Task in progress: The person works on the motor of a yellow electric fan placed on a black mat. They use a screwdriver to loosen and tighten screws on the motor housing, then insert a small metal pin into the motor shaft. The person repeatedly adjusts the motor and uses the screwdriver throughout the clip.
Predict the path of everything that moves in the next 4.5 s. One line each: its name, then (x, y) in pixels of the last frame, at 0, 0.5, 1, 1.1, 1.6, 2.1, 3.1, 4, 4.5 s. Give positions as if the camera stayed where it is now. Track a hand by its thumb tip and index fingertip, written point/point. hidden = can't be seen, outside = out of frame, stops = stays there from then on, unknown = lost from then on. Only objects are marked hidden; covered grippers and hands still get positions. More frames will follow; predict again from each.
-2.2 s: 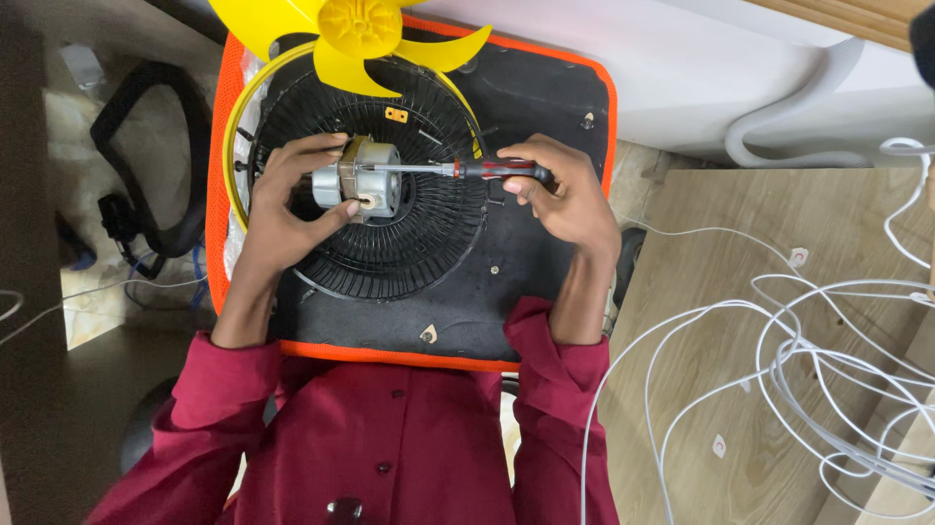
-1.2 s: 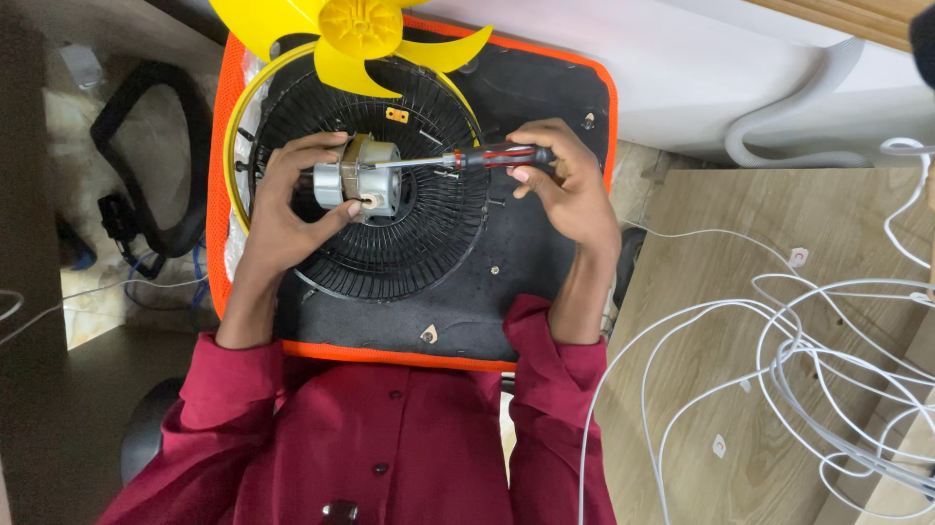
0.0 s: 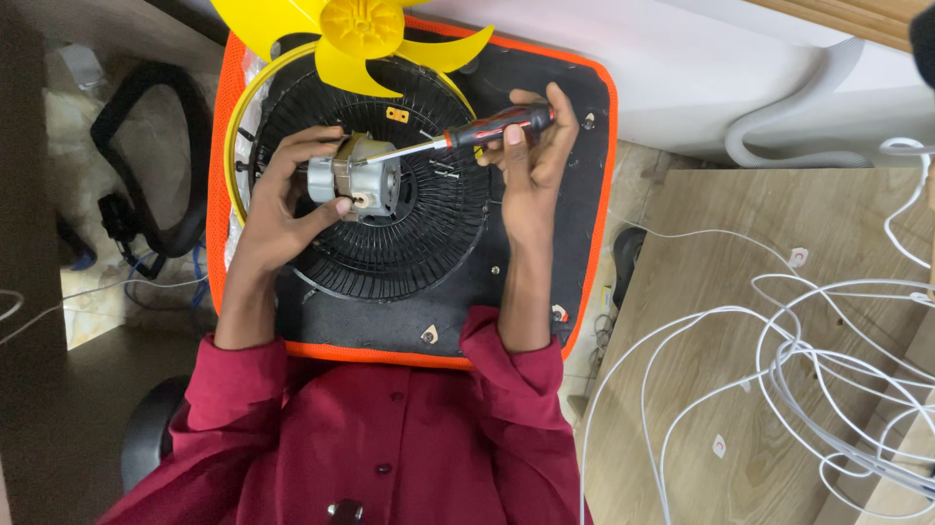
red and black screwdriver: (459, 137) (465, 148) (467, 158) (467, 160) (467, 165) (468, 162) (472, 157) (407, 237) (391, 240)
left hand: (349, 207)/(337, 151) (334, 184)/(338, 172) (337, 185)/(337, 175) (338, 185)/(337, 175) (339, 175)/(336, 166) (339, 174)/(337, 165) (379, 235)/(352, 165) (361, 224)/(314, 147) (367, 226)/(326, 146)
right hand: (512, 128)/(551, 90) (522, 144)/(565, 108) (510, 158)/(565, 131) (509, 157)/(564, 132) (502, 170)/(563, 146) (500, 158)/(561, 151) (506, 182)/(537, 173) (409, 220)/(416, 216) (433, 190)/(424, 153)

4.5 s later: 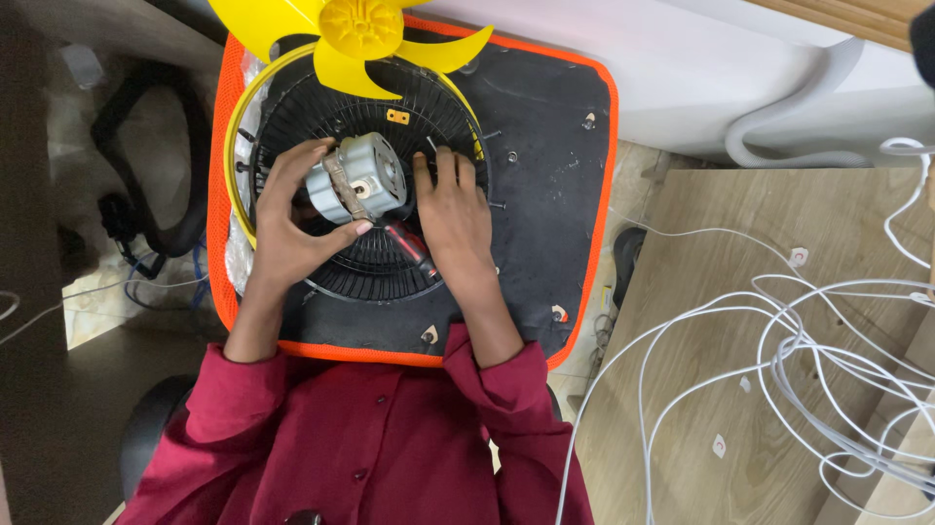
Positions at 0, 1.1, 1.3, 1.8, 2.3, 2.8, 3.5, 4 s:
left hand: (367, 227)/(326, 148) (371, 229)/(329, 151) (370, 229)/(325, 149) (373, 218)/(330, 130) (368, 208)/(323, 125) stops
right hand: (433, 192)/(424, 155) (454, 186)/(458, 165) (435, 190)/(435, 170) (476, 190)/(490, 164) (461, 183)/(466, 190) (462, 185)/(464, 182) (459, 179)/(464, 182) (468, 182)/(472, 187)

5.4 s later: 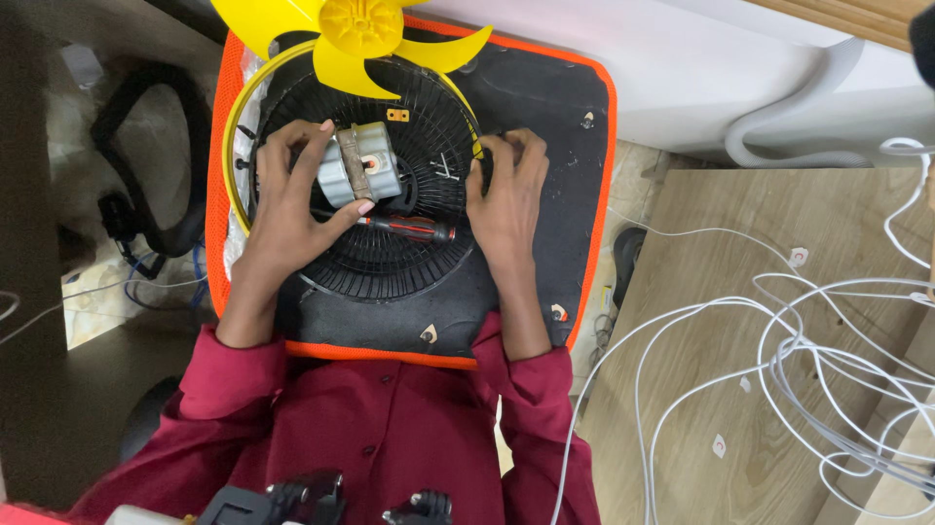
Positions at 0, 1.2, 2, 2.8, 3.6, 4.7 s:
silver fan motor: (358, 163) (381, 191) stops
left hand: (373, 210)/(328, 124) (480, 203)/(494, 173) (519, 209)/(503, 190) (513, 218)/(494, 205) (481, 251)/(472, 213) (501, 249)/(476, 213)
right hand: (476, 168)/(486, 141) (500, 184)/(495, 174) (538, 181)/(514, 172) (487, 205)/(491, 187) (434, 176)/(449, 128) (553, 169)/(551, 167)

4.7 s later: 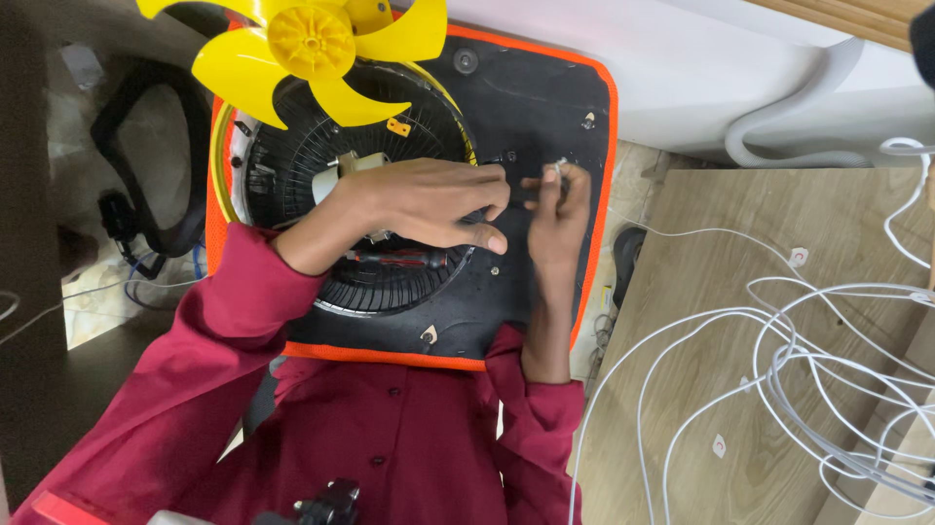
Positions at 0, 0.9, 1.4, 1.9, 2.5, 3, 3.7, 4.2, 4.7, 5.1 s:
thin silver bolt: (560, 165) (446, 185) (417, 188) (419, 197) (408, 193) stops
left hand: (498, 251)/(472, 215) (413, 192)/(415, 174) (374, 223)/(385, 188) (405, 206)/(411, 192) (397, 203)/(398, 191) stops
right hand: (550, 170)/(547, 168) (448, 198)/(448, 181) (427, 198)/(431, 173) (426, 198)/(422, 190) (411, 202)/(413, 196) (406, 196)/(407, 201) (407, 199)/(409, 205) (414, 208)/(414, 199) (412, 202)/(412, 200) (416, 204)/(414, 192)

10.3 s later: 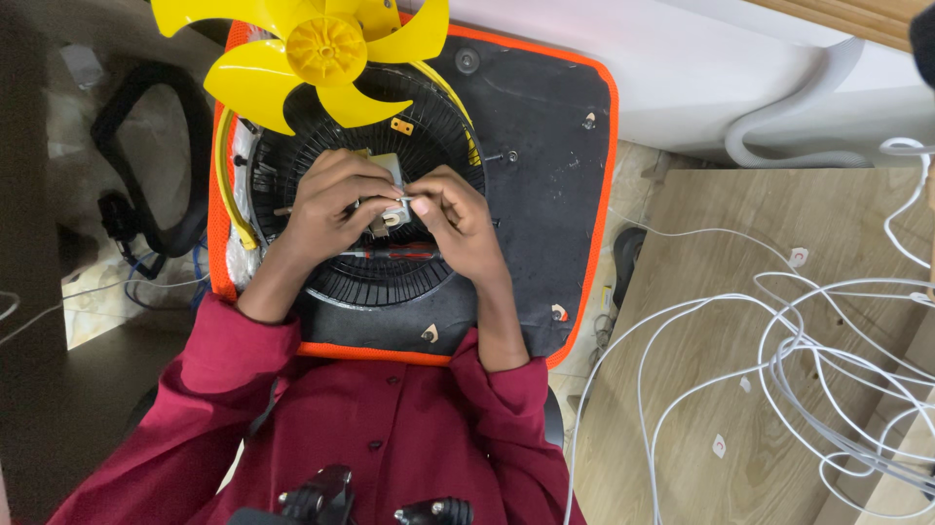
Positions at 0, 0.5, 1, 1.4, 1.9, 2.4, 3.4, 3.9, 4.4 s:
thin silver bolt: (409, 198) (412, 204) (398, 210) (401, 208) (396, 210) (409, 183) (399, 164) (394, 155) (395, 167)
left hand: (399, 206)/(394, 194) (399, 206)/(394, 194) (395, 198)/(382, 197) (395, 213)/(394, 196) (392, 197)/(386, 198) (310, 186)/(314, 193) (331, 124)/(320, 131) (337, 119)/(325, 139) (334, 120)/(333, 130)
right hand: (415, 203)/(409, 197) (408, 207)/(415, 201) (406, 209)/(407, 208) (406, 207)/(410, 200) (394, 213)/(408, 209) (411, 189)/(422, 184) (400, 133)/(411, 135) (411, 160)/(415, 153) (422, 179)/(409, 160)

